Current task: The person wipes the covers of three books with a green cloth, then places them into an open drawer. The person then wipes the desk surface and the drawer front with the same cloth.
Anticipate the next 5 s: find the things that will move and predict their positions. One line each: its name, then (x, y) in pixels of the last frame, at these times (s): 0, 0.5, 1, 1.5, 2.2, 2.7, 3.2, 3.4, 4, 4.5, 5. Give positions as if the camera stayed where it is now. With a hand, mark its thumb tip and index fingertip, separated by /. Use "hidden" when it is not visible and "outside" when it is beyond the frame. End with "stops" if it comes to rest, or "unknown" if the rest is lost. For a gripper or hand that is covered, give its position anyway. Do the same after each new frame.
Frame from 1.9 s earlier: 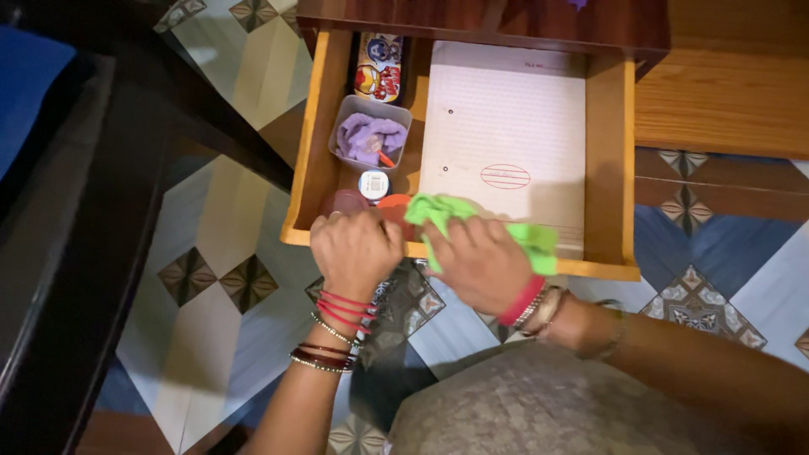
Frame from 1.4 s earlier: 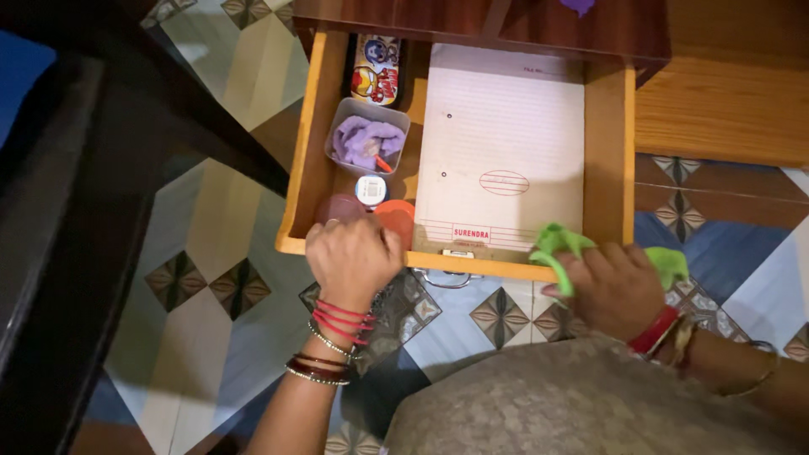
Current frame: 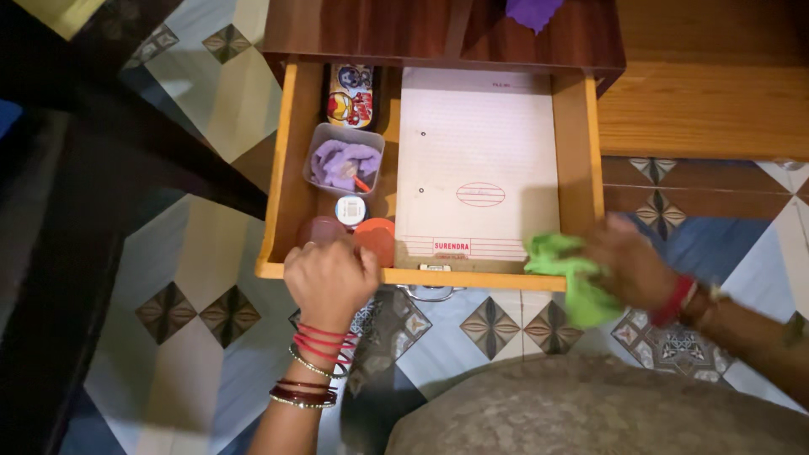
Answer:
green cloth: (569, 272) (567, 217) (506, 252) (273, 236) (285, 227) (339, 251) (344, 253) (440, 257) (440, 287) (504, 299) (512, 274)
left hand: (364, 247)/(350, 261) (366, 246)/(352, 259) (434, 275)/(407, 238) (292, 249)/(268, 212) (299, 230)/(279, 217) (374, 250)/(348, 254) (366, 251)/(343, 256) (438, 261)/(424, 253) (451, 312)/(415, 291) (478, 331)/(460, 297) (366, 287)/(364, 268)
right hand: (575, 269)/(555, 252) (573, 227)/(561, 207) (518, 257)/(524, 220) (459, 321)/(441, 252) (464, 317)/(450, 261) (470, 312)/(455, 260) (471, 313)/(461, 265) (469, 301)/(463, 258) (508, 307)/(500, 258) (518, 334)/(504, 314) (527, 311)/(510, 313)

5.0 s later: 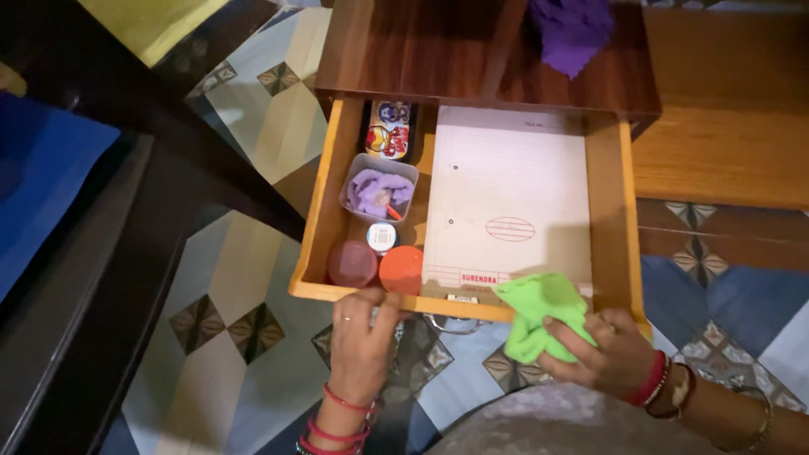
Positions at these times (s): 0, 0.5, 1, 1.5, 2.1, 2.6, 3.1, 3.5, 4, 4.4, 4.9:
green cloth: (544, 313) (538, 255) (549, 208) (542, 220) (543, 208) (445, 271) (449, 257) (344, 249) (346, 235) (379, 219) (387, 212)
wooden drawer with metal handle: (473, 212) (474, 196) (482, 195) (504, 199) stops
left hand: (396, 317)/(395, 299) (409, 270)/(401, 269) (417, 227)/(400, 205) (435, 228)/(424, 227) (436, 253)/(449, 251) (435, 274)/(426, 254) (460, 271)/(436, 251) (356, 255)/(332, 247) (352, 239)/(324, 231) (393, 243)/(368, 222) (402, 231)/(381, 214)
right hand: (560, 354)/(542, 354) (543, 289)/(531, 289) (521, 256)/(534, 237) (532, 251)/(524, 249) (536, 258)/(527, 254) (480, 316)/(460, 311) (500, 272)/(494, 257) (510, 267)/(506, 257) (521, 252)/(518, 241) (521, 246)/(517, 236) (522, 240)/(517, 231)

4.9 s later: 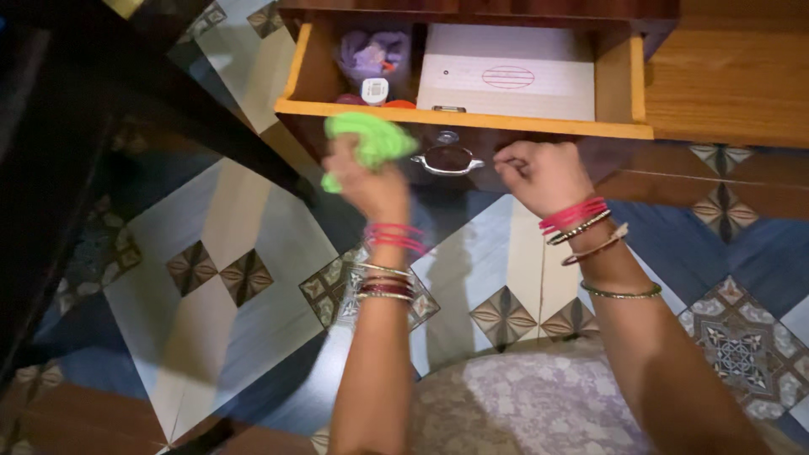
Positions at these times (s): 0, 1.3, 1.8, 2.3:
green cloth: (368, 139) (300, 130) (317, 135) (402, 133)
left hand: (384, 160)/(360, 139) (316, 140)/(284, 125) (331, 147)/(301, 135) (412, 153)/(393, 137)
right hand: (501, 166)/(498, 157) (502, 164)/(498, 156) (544, 131)/(543, 128) (618, 90)/(629, 81)

